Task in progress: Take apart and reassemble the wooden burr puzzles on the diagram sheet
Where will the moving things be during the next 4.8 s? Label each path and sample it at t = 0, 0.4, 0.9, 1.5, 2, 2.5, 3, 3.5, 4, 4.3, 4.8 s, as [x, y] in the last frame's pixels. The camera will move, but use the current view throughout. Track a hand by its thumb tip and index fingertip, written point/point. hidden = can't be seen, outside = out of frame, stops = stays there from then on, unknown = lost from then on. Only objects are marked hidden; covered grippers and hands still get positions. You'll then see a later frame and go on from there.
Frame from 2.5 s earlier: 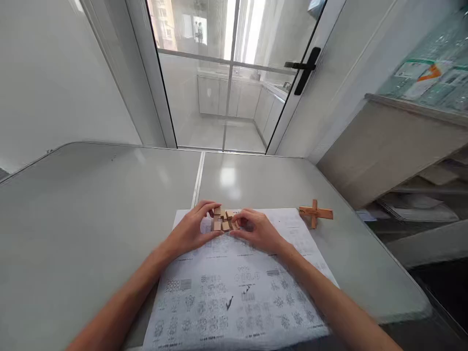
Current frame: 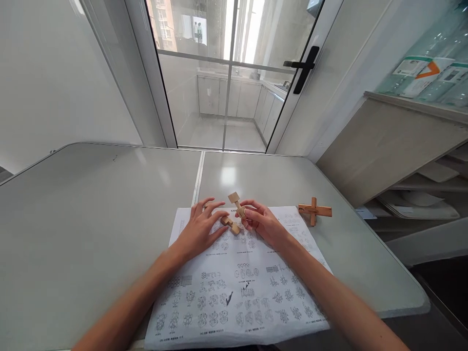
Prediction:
small light wooden burr puzzle: [233, 223] [233, 214] [232, 217] [231, 229] [232, 226] [232, 228] [235, 230] [234, 226] [219, 211] stops
left hand: [226, 227]/[230, 218] [225, 216]/[224, 212] [222, 208]/[224, 214] [228, 217]/[232, 222] [234, 233]/[231, 227] [233, 230]/[233, 223] [235, 229]/[235, 225] [230, 217]/[233, 216] [216, 200]/[220, 205] stops
right hand: [244, 211]/[240, 207] [246, 209]/[241, 205] [248, 205]/[239, 213] [238, 218]/[235, 222] [236, 220]/[237, 226] [237, 221]/[236, 220] [237, 218]/[242, 225] [242, 213]/[237, 219] [237, 217]/[238, 222] [231, 229]/[228, 218] [228, 237]/[221, 229]

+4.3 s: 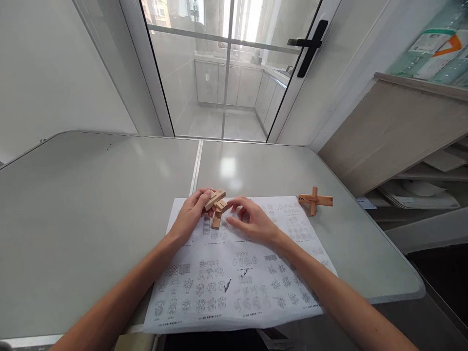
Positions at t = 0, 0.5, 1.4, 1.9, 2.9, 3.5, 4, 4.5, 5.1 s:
small light wooden burr puzzle: [216, 201] [216, 202] [222, 210] [221, 212] [224, 208] [224, 210] [223, 212] [224, 212] [223, 207]
left hand: [213, 191]/[218, 195] [212, 190]/[219, 197] [218, 198]/[221, 200] [223, 205]/[222, 204] [235, 225]/[229, 200] [233, 223]/[230, 201] [234, 224]/[230, 203] [234, 224]/[230, 200] [233, 222]/[229, 197]
right hand: [228, 219]/[225, 207] [225, 227]/[218, 219] [228, 218]/[231, 214] [229, 213]/[234, 212] [231, 210]/[239, 210] [232, 209]/[238, 211] [232, 211]/[237, 212] [234, 209]/[237, 210] [232, 208]/[228, 210]

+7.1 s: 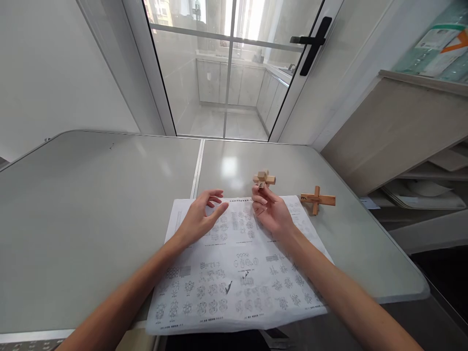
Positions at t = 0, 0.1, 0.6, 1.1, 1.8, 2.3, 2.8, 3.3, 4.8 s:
small light wooden burr puzzle: [264, 180] [270, 182] [285, 184] stops
right hand: [260, 184]/[262, 187] [265, 183]/[268, 184] [282, 179]/[284, 184] [284, 180]/[285, 185] [258, 185]/[261, 192] [247, 192]/[250, 200] [247, 193]/[250, 199] [247, 193]/[250, 199] [247, 214]/[263, 215]

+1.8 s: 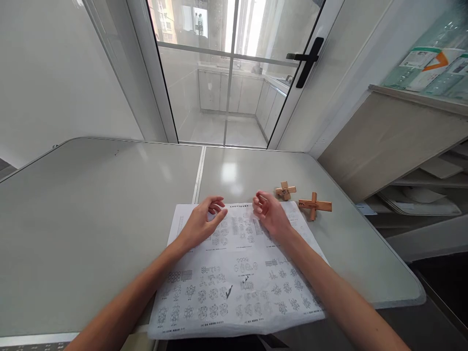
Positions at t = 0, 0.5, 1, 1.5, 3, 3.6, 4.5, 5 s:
white paper diagram sheet: [238, 265] [238, 265] [238, 265] [238, 265] [238, 265] [244, 255] [242, 252] [241, 251]
left hand: [228, 209]/[226, 202] [227, 210]/[227, 204] [228, 210]/[227, 204] [228, 209]/[228, 205] [230, 206]/[228, 201] [230, 213]/[229, 205] [181, 255]/[170, 226] [174, 253]/[170, 229]
right hand: [259, 191]/[261, 198] [248, 198]/[251, 205] [247, 198]/[251, 205] [247, 198]/[251, 205] [248, 219]/[263, 220] [307, 240]/[324, 249] [312, 245]/[325, 256] [329, 237]/[333, 249]

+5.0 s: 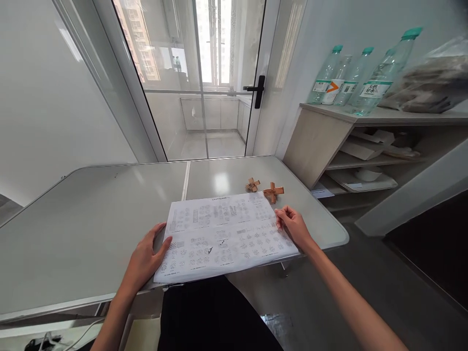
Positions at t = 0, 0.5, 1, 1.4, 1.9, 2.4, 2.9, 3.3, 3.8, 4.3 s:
brown wooden cross puzzle: [273, 192] [273, 192] [273, 192] [274, 192] [285, 196] [268, 224] [255, 238] [253, 236] [251, 245] [245, 234]
left hand: [170, 236]/[166, 224] [170, 237]/[165, 224] [169, 237]/[166, 225] [169, 237]/[166, 224] [170, 236]/[166, 224] [219, 240]/[219, 225] [249, 253]/[251, 227] [255, 258]/[247, 219] [254, 272]/[246, 229] [248, 239]/[239, 220]
right hand: [275, 209]/[282, 219] [274, 211]/[272, 207] [268, 211]/[265, 202] [271, 205]/[270, 199] [285, 200]/[283, 200] [277, 233]/[272, 235] [262, 247]/[265, 246] [259, 245]/[260, 234] [257, 247]/[250, 249] [255, 235]/[247, 233]

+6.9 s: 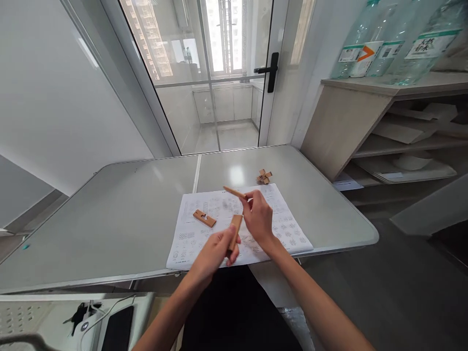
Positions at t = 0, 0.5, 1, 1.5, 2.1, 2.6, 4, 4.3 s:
brown notched wooden slat: [205, 217] [205, 217] [205, 217] [210, 219] [196, 207] stops
brown notched wooden slat with dark mark: [234, 232] [191, 223] [196, 228] [203, 224] [191, 214] stops
brown slotted wooden slat: [235, 193] [218, 211] [211, 215] [214, 215] [200, 202] stops
left hand: [238, 223]/[241, 245] [194, 223]/[195, 234] [197, 226]/[188, 217] [217, 222]/[211, 206] [205, 212]/[193, 196] [189, 228]/[176, 209] [184, 231]/[179, 216] [184, 232]/[178, 217]
right hand: [242, 197]/[243, 201] [226, 211]/[228, 211] [225, 224]/[221, 219] [257, 228]/[253, 230] stops

